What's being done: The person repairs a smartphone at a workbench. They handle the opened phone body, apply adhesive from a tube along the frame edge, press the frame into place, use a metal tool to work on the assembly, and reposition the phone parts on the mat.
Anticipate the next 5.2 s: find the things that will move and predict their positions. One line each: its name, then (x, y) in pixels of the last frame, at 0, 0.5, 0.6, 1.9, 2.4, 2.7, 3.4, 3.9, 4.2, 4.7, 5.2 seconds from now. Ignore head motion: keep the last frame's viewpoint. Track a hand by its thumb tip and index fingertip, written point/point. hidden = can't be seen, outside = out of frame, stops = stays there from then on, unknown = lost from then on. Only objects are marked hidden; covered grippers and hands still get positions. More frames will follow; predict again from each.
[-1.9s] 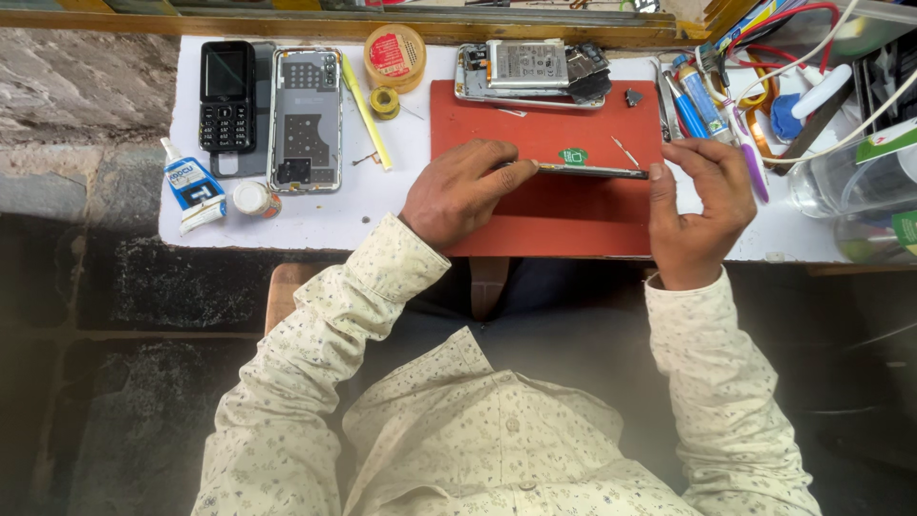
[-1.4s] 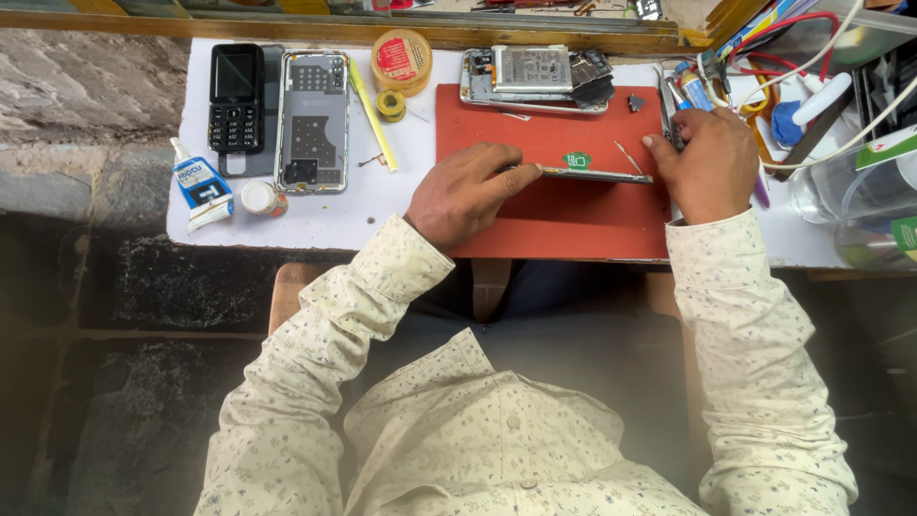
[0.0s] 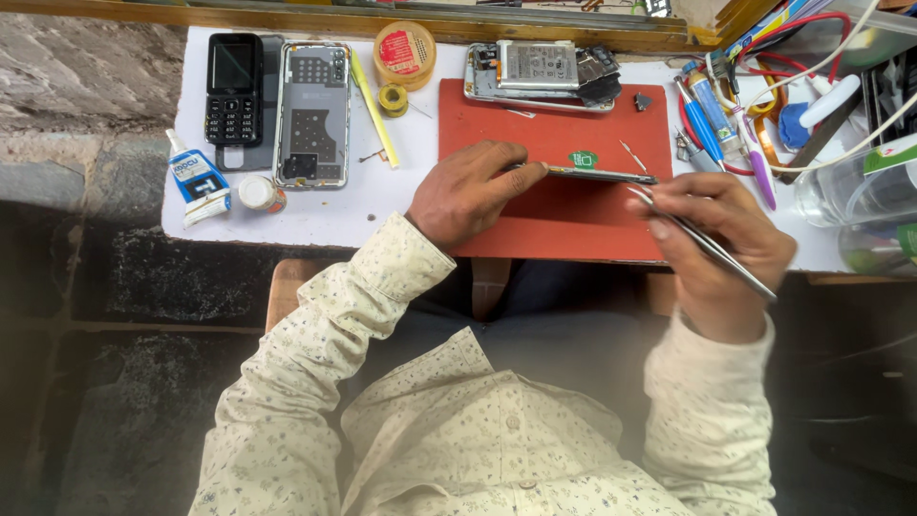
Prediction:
opened smartphone body with white battery and green sticker: (586, 173) (584, 176) (584, 176) (583, 175) (583, 176) (583, 179) (586, 193) stops
metal tweezers: (704, 242) (641, 204) (641, 203) (637, 201) (641, 203) (660, 214) (585, 271) (578, 271) (575, 276) stops
left hand: (514, 182)/(539, 167) (515, 184)/(544, 168) (514, 185)/(543, 169) (515, 183)/(544, 167) (520, 185)/(544, 169) (519, 189)/(543, 173) (517, 210)/(543, 187) (530, 210)/(526, 178) (511, 215)/(530, 197) stops
right hand: (649, 220)/(662, 199) (597, 193)/(612, 186) (597, 192)/(612, 184) (594, 192)/(610, 186) (598, 194)/(616, 188) (613, 194)/(632, 187) (580, 243)/(570, 229) (579, 248)/(570, 233) (574, 257)/(567, 240) (570, 257)/(563, 243) (568, 251)/(562, 238)

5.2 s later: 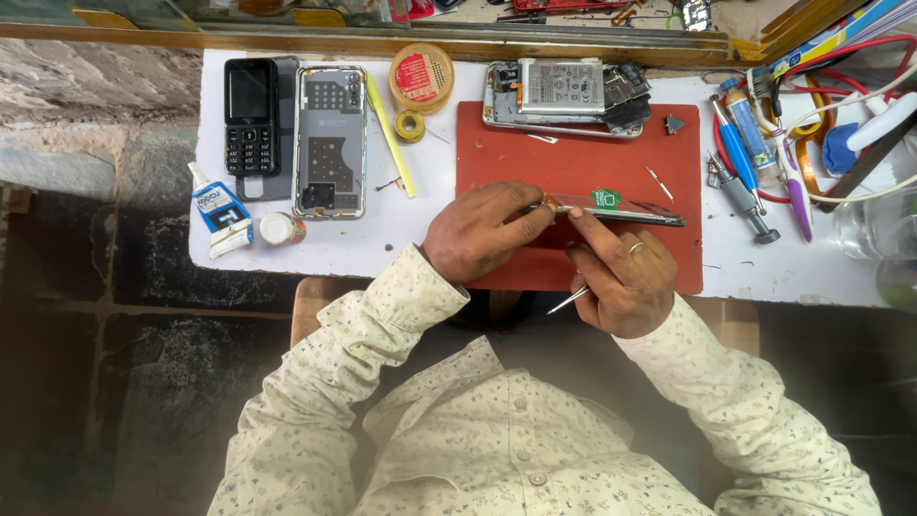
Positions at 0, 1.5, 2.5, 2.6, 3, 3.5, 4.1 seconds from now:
metal tweezers: (586, 290) (591, 277) (600, 289) (624, 300) (676, 292) (700, 272) (649, 197)
left hand: (526, 224)/(549, 208) (534, 213)/(550, 195) (534, 207)/(561, 182) (547, 209)/(555, 169) (547, 211)/(549, 166) (544, 208)/(551, 183) (543, 209)/(550, 191)
right hand: (586, 261)/(580, 248) (593, 257)/(589, 243) (603, 258)/(596, 250) (624, 249)/(612, 243) (663, 252)/(652, 246) (680, 237)/(666, 234) (611, 209)/(644, 207)

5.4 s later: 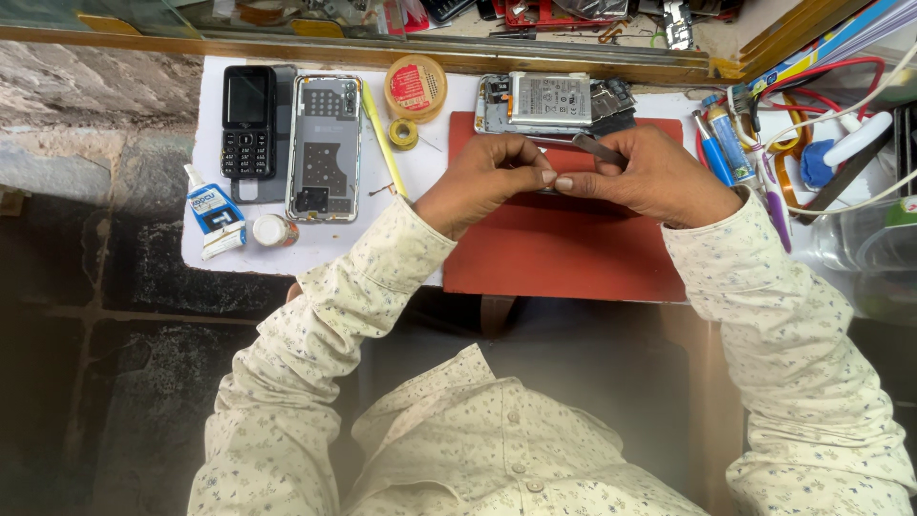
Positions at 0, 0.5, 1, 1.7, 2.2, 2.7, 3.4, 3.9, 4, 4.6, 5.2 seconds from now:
opened smartphone body with white battery and green sticker: (580, 198) (580, 197) (580, 199) (580, 199) (580, 200) (577, 196) (574, 215) (563, 219) stops
metal tweezers: (605, 152) (607, 151) (605, 153) (608, 153) (608, 154) (608, 153) (707, 139) (728, 152) (724, 149) (716, 171) (716, 171)
left hand: (547, 175)/(546, 177) (549, 181)/(539, 166) (547, 182)/(537, 159) (548, 178)/(533, 153) (546, 178)/(532, 149) (551, 172)/(538, 147) (515, 234)/(526, 186) (494, 239)/(510, 174) (491, 239)/(509, 173) (505, 248)/(503, 166) (508, 249)/(507, 168)
right hand: (566, 187)/(624, 186) (569, 184)/(618, 185) (566, 188)/(619, 191) (570, 187)/(627, 190) (570, 188)/(624, 192) (569, 183)/(627, 186) (688, 155)/(695, 153) (732, 169)/(739, 160) (726, 164)/(733, 156) (653, 228)/(684, 204) (549, 284)/(570, 223)

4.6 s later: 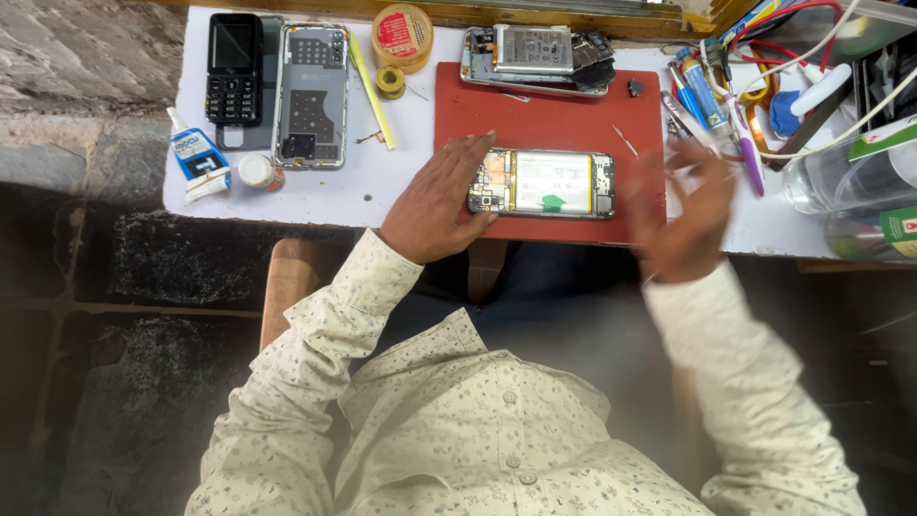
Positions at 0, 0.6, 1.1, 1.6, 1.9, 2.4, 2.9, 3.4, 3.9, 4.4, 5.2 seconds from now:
opened smartphone body with white battery and green sticker: (542, 183) (542, 183) (544, 182) (539, 182) (541, 183) (543, 158) (550, 116) stops
left hand: (491, 217)/(488, 132) (494, 218)/(492, 133) (496, 217)/(503, 165) (501, 218)/(500, 161) (504, 216)/(486, 144) (507, 196)/(513, 105) (510, 121)/(512, 125) (523, 136)/(521, 121) (522, 132)/(514, 134) (523, 137)/(518, 137) (553, 109)/(556, 84)
right hand: (635, 191)/(663, 167) (535, 251)/(554, 191) (553, 235)/(564, 186) (543, 170)/(520, 161) (537, 167)/(517, 152) (543, 208)/(552, 110) (519, 155)/(594, 80) (522, 156)/(600, 94) (519, 160)/(599, 103) (519, 159)/(599, 106) (587, 127)/(579, 109)

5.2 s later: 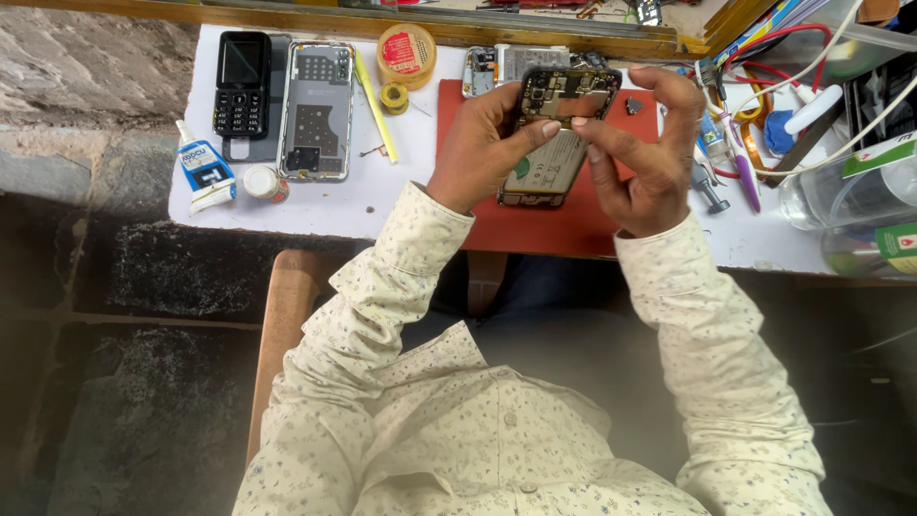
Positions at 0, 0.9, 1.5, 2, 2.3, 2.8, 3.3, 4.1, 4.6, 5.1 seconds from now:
opened smartphone body with white battery and green sticker: (555, 138) (565, 144) (568, 148) (572, 153) (573, 155) (576, 155) (566, 148) stops
left hand: (553, 127)/(556, 103) (560, 143)/(566, 109) (562, 147)/(568, 112) (566, 153)/(570, 120) (567, 154)/(569, 124) (572, 156)/(575, 126) (564, 145)/(564, 114) (563, 145)/(563, 117) (562, 137)/(561, 102) (561, 143)/(562, 114)
right hand: (586, 145)/(578, 127) (592, 145)/(579, 139) (606, 149)/(583, 144) (617, 163)/(586, 152) (624, 161)/(592, 151) (616, 152)/(599, 149) (592, 144)/(638, 88) (587, 131)/(634, 88) (598, 127)/(630, 73) (585, 125)/(612, 96)

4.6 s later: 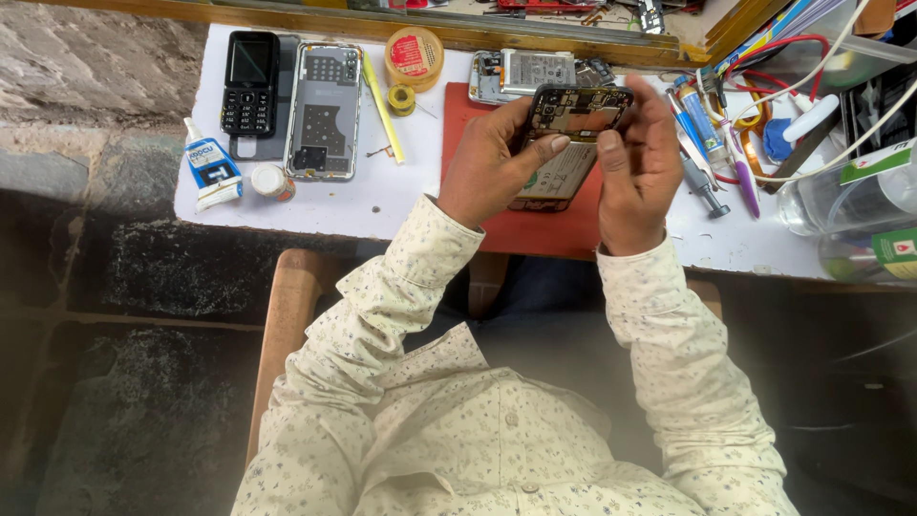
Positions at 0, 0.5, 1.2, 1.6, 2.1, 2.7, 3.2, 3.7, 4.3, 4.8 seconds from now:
opened smartphone body with white battery and green sticker: (566, 146) (567, 150) (564, 153) (561, 157) (561, 157) (562, 157) (563, 159) (535, 136) (539, 184) (540, 184)
left hand: (565, 141)/(564, 107) (564, 147)/(565, 118) (543, 152)/(541, 131) (542, 157)/(536, 139) (544, 158)/(538, 142) (550, 156)/(544, 142) (554, 159)/(552, 141) (519, 127)/(507, 120) (421, 182)/(399, 163) (380, 115)/(304, 62)
right hand: (601, 132)/(633, 79) (589, 129)/(615, 101) (587, 142)/(615, 107) (587, 149)/(619, 112) (586, 149)/(620, 113) (617, 159)/(626, 117) (597, 153)/(608, 131) (524, 211)/(601, 114) (560, 232)/(583, 124) (563, 227)/(585, 124)

